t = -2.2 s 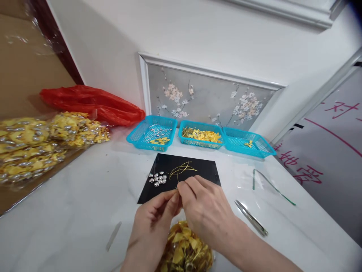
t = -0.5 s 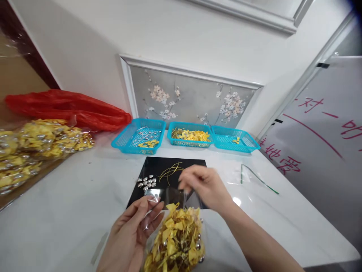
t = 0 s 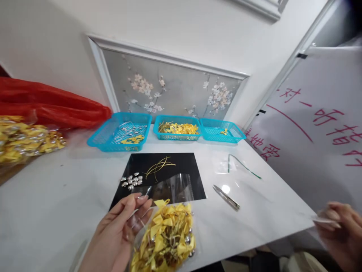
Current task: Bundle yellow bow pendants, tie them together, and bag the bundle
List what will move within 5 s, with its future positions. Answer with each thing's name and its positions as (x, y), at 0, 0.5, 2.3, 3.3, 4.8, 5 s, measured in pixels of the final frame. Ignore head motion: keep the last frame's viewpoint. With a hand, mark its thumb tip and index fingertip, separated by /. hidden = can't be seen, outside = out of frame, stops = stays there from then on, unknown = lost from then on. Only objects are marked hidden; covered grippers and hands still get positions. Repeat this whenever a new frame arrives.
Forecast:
clear bag of yellow bow pendants: (165, 230) (167, 229) (156, 241) (163, 238) (164, 220) (165, 217)
left hand: (137, 202)/(139, 198) (138, 199)/(139, 197) (129, 215)/(136, 210) (139, 196)/(142, 203) (135, 197)/(138, 194) (134, 199)/(136, 197)

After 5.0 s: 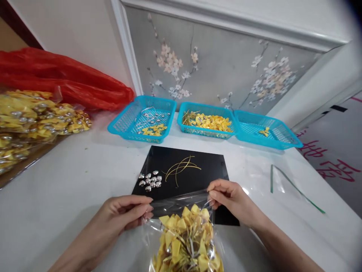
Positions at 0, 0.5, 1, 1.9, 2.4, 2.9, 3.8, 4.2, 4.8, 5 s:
clear bag of yellow bow pendants: (186, 240) (185, 231) (186, 229) (185, 229) (186, 229) (188, 231) (187, 232) stops
left hand: (150, 205)/(152, 200) (148, 206)/(149, 209) (146, 208)/(148, 214) (156, 201)/(151, 209) (156, 198)/(149, 201) (156, 199)/(165, 199) (188, 197)/(186, 200) (183, 206)/(184, 200) stops
right hand: (211, 192)/(209, 195) (212, 193)/(212, 199) (214, 193)/(214, 202) (216, 195)/(214, 203) (217, 196)/(215, 203) (221, 196)/(211, 202) (191, 192)/(192, 195) (189, 206)/(194, 204) (209, 202)/(208, 205) (206, 199)/(203, 200)

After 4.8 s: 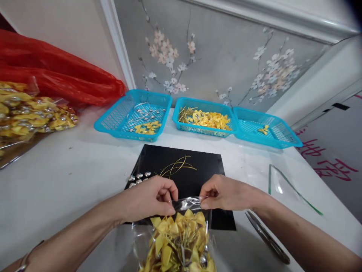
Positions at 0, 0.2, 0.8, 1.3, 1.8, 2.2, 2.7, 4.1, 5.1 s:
clear bag of yellow bow pendants: (178, 241) (177, 243) (177, 254) (179, 260) (176, 259) (181, 262) (185, 261) (195, 264) (197, 267)
left hand: (176, 213)/(177, 205) (176, 214)/(179, 205) (159, 222)/(164, 211) (142, 217)/(154, 198) (204, 210)/(206, 186) (207, 203)/(203, 210) (210, 204)/(205, 217) (218, 206)/(216, 219) (215, 210)/(216, 217)
right hand: (205, 208)/(204, 210) (202, 206)/(199, 206) (189, 213)/(192, 218) (194, 211)/(199, 219) (216, 190)/(210, 191) (217, 210)/(212, 208) (214, 217)/(209, 217) (219, 219)/(215, 224) (218, 215)/(218, 224)

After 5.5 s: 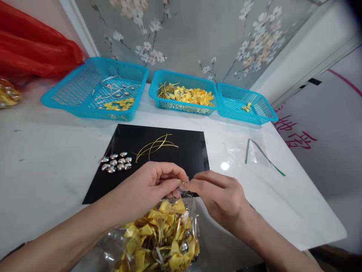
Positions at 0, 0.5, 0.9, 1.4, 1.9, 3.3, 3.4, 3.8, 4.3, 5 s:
clear bag of yellow bow pendants: (161, 236) (162, 238) (161, 238) (160, 238) (160, 229) (154, 242) (153, 246) (152, 252) (156, 241) (155, 241)
left hand: (186, 182)/(190, 186) (179, 197)/(188, 193) (178, 195)/(189, 190) (178, 196)/(187, 185) (175, 187)/(180, 174) unknown
right hand: (200, 190)/(184, 188) (197, 187)/(189, 194) (194, 186)/(193, 191) (194, 178)/(194, 180) (186, 185)/(190, 193) (188, 175)/(183, 159) (167, 185)/(166, 175) (174, 194)/(174, 197) (194, 190)/(182, 178) (185, 189)/(196, 195)

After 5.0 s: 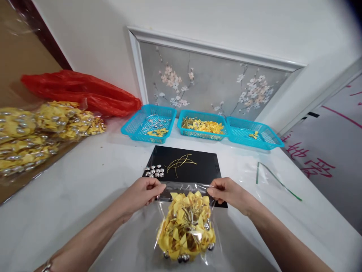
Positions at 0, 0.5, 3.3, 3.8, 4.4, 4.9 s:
clear bag of yellow bow pendants: (186, 223) (188, 223) outside outside hidden (65, 246)
right hand: (206, 190)/(214, 197) (212, 193)/(214, 197) outside unknown

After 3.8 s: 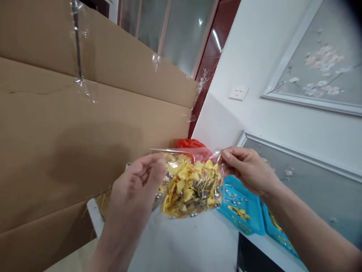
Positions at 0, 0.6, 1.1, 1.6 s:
clear bag of yellow bow pendants: (191, 185) (228, 222) outside outside
left hand: (161, 163)/(161, 160) (195, 172)/(198, 176) (208, 239)/(207, 251) (205, 231)/(206, 248)
right hand: (222, 153)/(220, 162) (254, 178)/(250, 189) (235, 253)/(231, 252) (226, 259)/(226, 256)

